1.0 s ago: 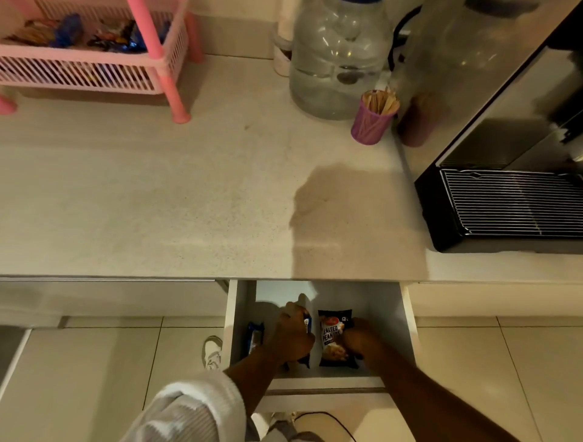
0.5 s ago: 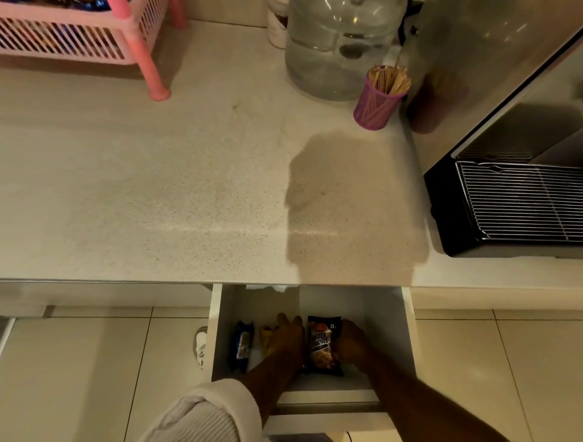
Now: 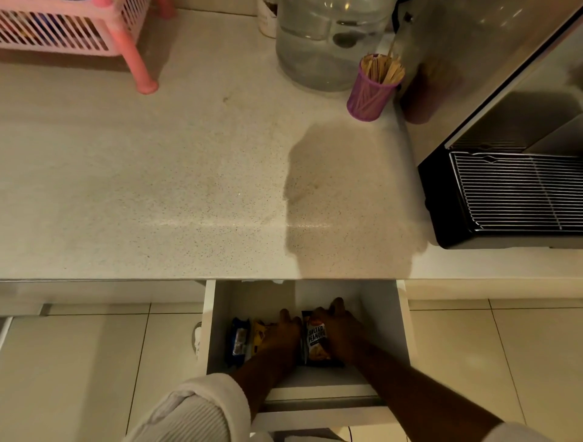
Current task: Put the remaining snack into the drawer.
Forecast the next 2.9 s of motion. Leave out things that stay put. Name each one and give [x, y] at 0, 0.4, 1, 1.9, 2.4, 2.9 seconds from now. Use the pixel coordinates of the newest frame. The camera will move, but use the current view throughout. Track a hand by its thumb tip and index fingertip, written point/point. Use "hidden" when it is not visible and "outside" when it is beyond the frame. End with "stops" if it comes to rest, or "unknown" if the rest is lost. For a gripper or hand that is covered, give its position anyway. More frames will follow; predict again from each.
black salted peanuts packet: [318, 339] [327, 341] [328, 346] [335, 350] hidden hidden
blue snack packet: [295, 343] [296, 346] [296, 356] [296, 360] [296, 360] hidden
white drawer: [306, 343] [306, 343] [306, 343] [310, 345] [311, 315] [310, 286]
left hand: [294, 352]/[294, 322] [278, 350]/[292, 323] [300, 373]/[305, 355] [286, 403]/[290, 364] [283, 339]/[277, 284] [276, 299]/[269, 268]
right hand: [324, 343]/[315, 314] [326, 335]/[330, 316] [306, 365]/[305, 349] [305, 400]/[303, 385] [307, 334]/[305, 322] [304, 298]/[308, 265]

